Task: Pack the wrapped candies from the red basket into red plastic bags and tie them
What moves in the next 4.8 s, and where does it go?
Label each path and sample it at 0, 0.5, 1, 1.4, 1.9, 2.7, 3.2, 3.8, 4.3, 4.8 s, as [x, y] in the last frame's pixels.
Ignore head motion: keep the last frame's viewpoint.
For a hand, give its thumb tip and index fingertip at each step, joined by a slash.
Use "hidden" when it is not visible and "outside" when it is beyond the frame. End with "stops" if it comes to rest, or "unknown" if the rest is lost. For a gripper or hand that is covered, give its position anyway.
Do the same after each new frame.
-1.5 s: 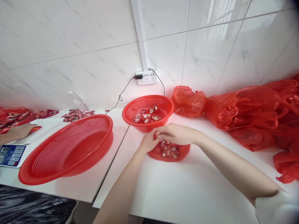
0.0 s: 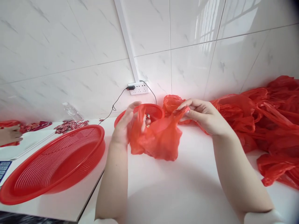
red plastic bag of candies: [156, 137] [165, 141] [176, 132] [163, 136] [166, 151] [153, 135] [164, 152] [165, 147] [168, 140] [174, 136]
left hand: [137, 114]/[143, 107] [136, 127]/[154, 123] unknown
right hand: [184, 110]/[179, 111] [185, 106]/[182, 107] [192, 98]/[189, 101] [187, 101]/[181, 103] [161, 131]/[155, 128] [167, 129]/[167, 130] [166, 136]/[155, 120] [168, 129]/[169, 128] [179, 114]/[180, 112] [193, 116]/[194, 116]

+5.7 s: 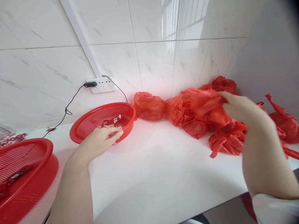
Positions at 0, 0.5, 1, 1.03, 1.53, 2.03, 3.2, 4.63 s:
red plastic bag of candies: [206, 107] [215, 115] [222, 123] stops
thin red plastic bag: hidden hidden [151, 102] [151, 102] [156, 97] [166, 97] hidden [135, 138]
puffy red plastic bag holding spare bags: [149, 106] [149, 106] [149, 106] [149, 106] [145, 103] [143, 112] [149, 107] [147, 109]

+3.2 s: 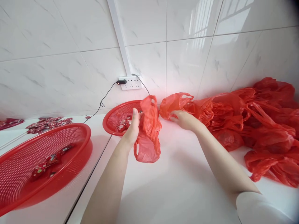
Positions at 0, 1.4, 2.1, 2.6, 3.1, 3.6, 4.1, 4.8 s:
round red mesh basket: [128, 118] [128, 118] [128, 118] [128, 118] [128, 118] [130, 117] [130, 107] [146, 108]
thin red plastic bag: hidden [159, 136] [161, 149] [162, 150] [162, 147] stops
shiny red candy packet: hidden hidden hidden hidden hidden hidden [147, 117] [166, 112]
right hand: [170, 118]/[169, 117] [167, 146]/[167, 148] [172, 145]/[166, 145] [177, 156]/[161, 141] [171, 145]/[164, 139] [163, 135]/[156, 133] [163, 129]/[160, 129] [165, 117]/[166, 111]

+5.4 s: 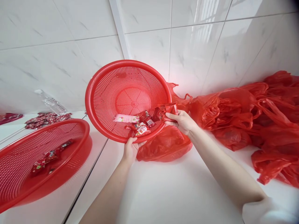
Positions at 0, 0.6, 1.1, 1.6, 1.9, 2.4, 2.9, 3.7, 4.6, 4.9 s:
round red mesh basket: [129, 101] [132, 101] [133, 101] [134, 103] [134, 102] [132, 101] [147, 100] [135, 100] [108, 95] [141, 95]
shiny red candy packet: [166, 112] [166, 117] [168, 116] [163, 113] [163, 114] [167, 135] hidden hidden hidden hidden
red, white and gold candy packet: [141, 128] [141, 128] [141, 128] [141, 128] [141, 128] [141, 128] [150, 135] [166, 113] [164, 140] hidden
left hand: [137, 137]/[141, 132] [138, 138]/[141, 132] [139, 138]/[141, 132] [139, 138]/[142, 132] [139, 138]/[142, 133] [139, 137]/[140, 132] [147, 142]/[149, 135] [141, 138]/[143, 134] [133, 136]/[133, 130] [148, 142]/[149, 133]
right hand: [166, 114]/[165, 113] [168, 108]/[166, 118] [171, 104]/[167, 116] [164, 121]/[162, 112] [163, 122]/[161, 114] [173, 137]/[168, 138] [157, 149]/[148, 132] [162, 119]/[161, 114] [173, 141]/[164, 137] [158, 133]/[150, 122]

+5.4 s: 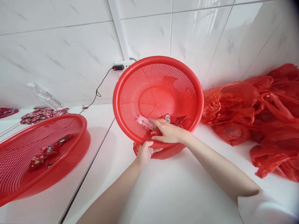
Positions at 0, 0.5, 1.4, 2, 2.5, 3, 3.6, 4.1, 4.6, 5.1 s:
round red mesh basket: [158, 102] [152, 95] [143, 92] [116, 88] [119, 89] [124, 88] [150, 92] [144, 90] [149, 89] [122, 85]
small red wrapped candies: [155, 132] [155, 132] [148, 128] [167, 116] [169, 118] [171, 129] hidden hidden hidden hidden
red and white lettered candy packet: hidden hidden [138, 112] [138, 112] [138, 112] [138, 112] [158, 122] [162, 128] [166, 117] [170, 121]
left hand: [154, 140]/[155, 132] [151, 140]/[151, 131] [146, 136]/[147, 130] [133, 130]/[135, 127] [134, 131]/[136, 128] [137, 132]/[137, 126] [147, 137]/[149, 132] [143, 135]/[144, 131] [144, 136]/[146, 132] [134, 131]/[136, 127]
right hand: [153, 138]/[149, 119] [151, 136]/[146, 121] [153, 130]/[149, 126] [165, 120]/[162, 118] [166, 119]/[166, 121] [169, 110]/[168, 114] [159, 135]/[156, 116] [162, 139]/[153, 119] [164, 121]/[162, 116] [169, 118]/[168, 115]

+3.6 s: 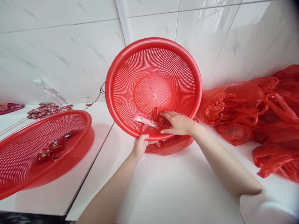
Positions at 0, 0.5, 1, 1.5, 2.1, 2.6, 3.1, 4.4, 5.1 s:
round red mesh basket: [154, 90] [148, 88] [153, 87] [127, 82] [123, 82] [128, 83] [129, 83] [135, 81] [156, 82]
red and white lettered candy packet: [161, 119] [165, 125] [170, 115] [174, 119] [178, 117] [178, 117] [178, 118] [176, 153] [176, 153]
long pink candy packet: [145, 121] [145, 121] [145, 121] [145, 121] [145, 121] [145, 121] [145, 121] [145, 121] [158, 115]
left hand: [150, 134]/[152, 129] [146, 132]/[147, 128] [147, 133]/[149, 130] [137, 128]/[140, 124] [136, 127]/[137, 123] [138, 128]/[140, 123] [138, 128]/[140, 123] [142, 130]/[142, 123] [150, 135]/[152, 127]
right hand: [162, 133]/[159, 114] [165, 136]/[156, 117] [167, 119]/[165, 114] [173, 116]/[172, 113] [179, 121]/[169, 116] [172, 110]/[182, 118] [172, 109]/[182, 120] [169, 114]/[168, 115] [163, 123]/[159, 120]

